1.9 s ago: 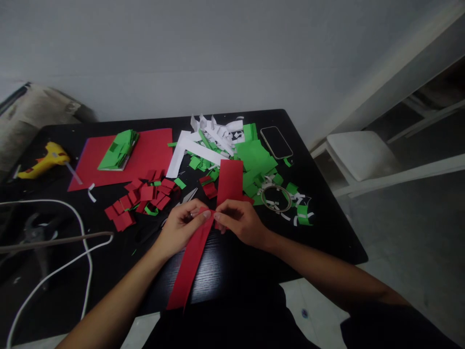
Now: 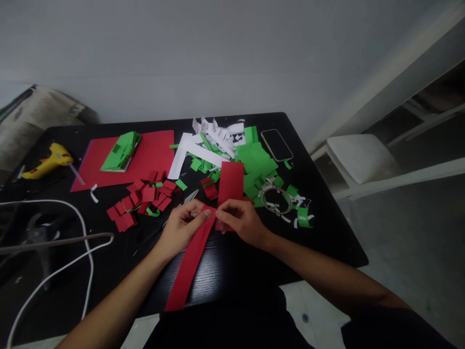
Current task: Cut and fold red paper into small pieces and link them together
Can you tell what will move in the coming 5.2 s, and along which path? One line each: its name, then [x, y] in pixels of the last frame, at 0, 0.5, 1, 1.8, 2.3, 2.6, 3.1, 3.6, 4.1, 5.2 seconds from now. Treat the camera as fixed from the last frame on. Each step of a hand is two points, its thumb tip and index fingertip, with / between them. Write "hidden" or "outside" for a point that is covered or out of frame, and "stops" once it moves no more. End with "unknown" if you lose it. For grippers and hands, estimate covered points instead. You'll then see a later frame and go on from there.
left hand: [211, 210]/[208, 219] [213, 211]/[209, 222] [214, 210]/[210, 220] [213, 212]/[209, 221] [215, 216]/[210, 225] [218, 217]/[216, 226] stops

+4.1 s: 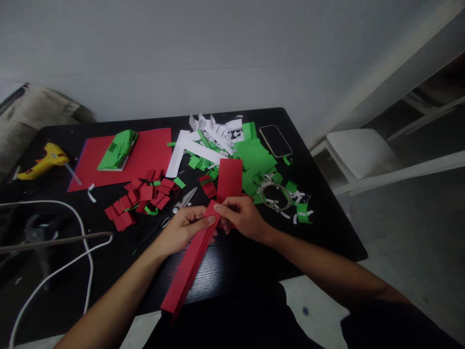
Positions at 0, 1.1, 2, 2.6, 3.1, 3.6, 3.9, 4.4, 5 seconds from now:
long folded red paper strip: [194, 253] [192, 248] [194, 243] [197, 240] [197, 237] [199, 236] [201, 229] [203, 226] [206, 220]
left hand: [218, 218]/[220, 224] [217, 217]/[218, 225] [217, 217]/[217, 226] [218, 218]/[214, 226] [217, 217]/[215, 222] [219, 218]/[216, 223] [216, 215]/[212, 223] stops
right hand: [212, 206]/[220, 219] [212, 208]/[222, 217] [214, 206]/[225, 215] [216, 201]/[226, 212] [212, 208]/[220, 217] [212, 206]/[224, 218] [216, 201]/[224, 213] [214, 205]/[222, 216] [218, 198]/[228, 214]

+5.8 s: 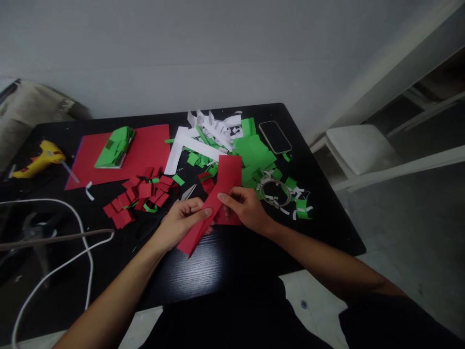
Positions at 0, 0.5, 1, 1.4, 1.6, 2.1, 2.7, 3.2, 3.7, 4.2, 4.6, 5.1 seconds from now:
long folded red paper strip: [210, 210] [211, 209] [214, 204] [218, 200] [219, 199] [219, 198] [221, 195] [223, 193] [224, 191] [224, 189] [226, 186] [226, 185]
right hand: [217, 194]/[227, 209] [214, 201]/[220, 211] [216, 196]/[226, 210] [221, 189]/[229, 202] [214, 199]/[220, 207] [213, 200]/[220, 213] [212, 204]/[217, 214] [212, 201]/[220, 214] [214, 198]/[222, 212] [218, 193]/[224, 207] [221, 187]/[227, 201] [213, 201]/[220, 213]

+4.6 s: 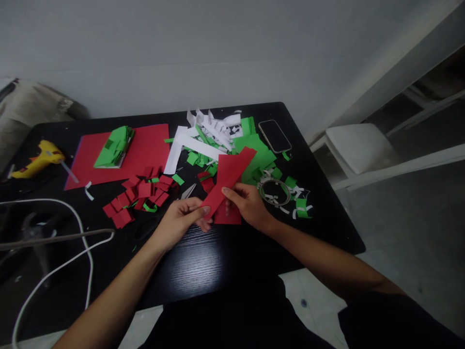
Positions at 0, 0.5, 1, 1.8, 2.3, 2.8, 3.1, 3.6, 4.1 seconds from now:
long folded red paper strip: [226, 185] [225, 185] [229, 180] [230, 178] [232, 176] [233, 178] [230, 179] [230, 181] [227, 180]
right hand: [221, 187]/[226, 200] [213, 201]/[220, 212] [215, 197]/[221, 209] [215, 195]/[219, 206] [217, 194]/[221, 204] [212, 201]/[218, 204] [219, 193]/[229, 201] [216, 198]/[221, 201] [236, 170]/[242, 178]

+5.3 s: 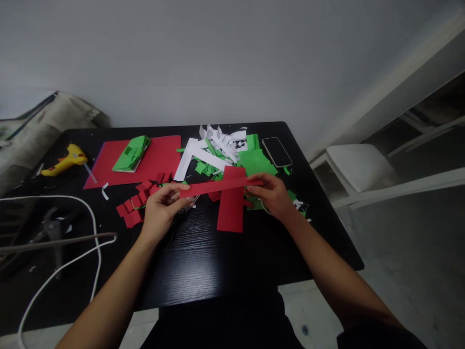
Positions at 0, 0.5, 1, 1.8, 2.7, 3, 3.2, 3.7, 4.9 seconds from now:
long folded red paper strip: [221, 185] [217, 187] [213, 194] [199, 254] [190, 240] stops
left hand: [194, 196]/[188, 188] [188, 190]/[186, 193] [185, 188]/[179, 189] [208, 206]/[208, 200] [216, 211]/[215, 210] [217, 213]/[214, 210] [214, 209]/[216, 213] [215, 210]/[213, 215] [212, 210]/[211, 213]
right hand: [248, 188]/[249, 180] [247, 183]/[248, 185] [243, 195]/[247, 190] [202, 229]/[209, 232] [216, 206]/[218, 210] [216, 206]/[218, 209] [216, 208]/[217, 210] [216, 210]/[216, 212] [214, 217]/[214, 210]

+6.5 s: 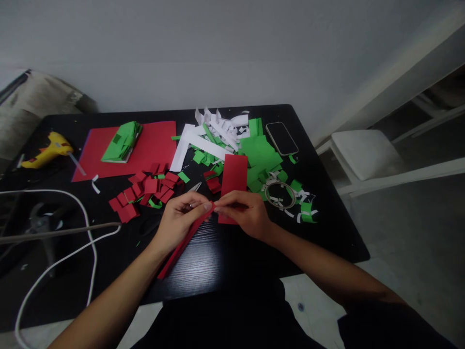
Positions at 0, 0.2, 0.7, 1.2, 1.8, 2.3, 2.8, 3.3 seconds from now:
long folded red paper strip: [186, 239] [186, 240] [193, 234] [193, 237] [196, 230] [195, 234] [197, 230] [198, 224]
right hand: [214, 211]/[215, 207] [216, 206]/[216, 203] [219, 199]/[223, 205] [216, 201]/[219, 204] [217, 198]/[221, 201] [215, 202]/[218, 205] [215, 200]/[220, 203] [218, 194]/[221, 199]

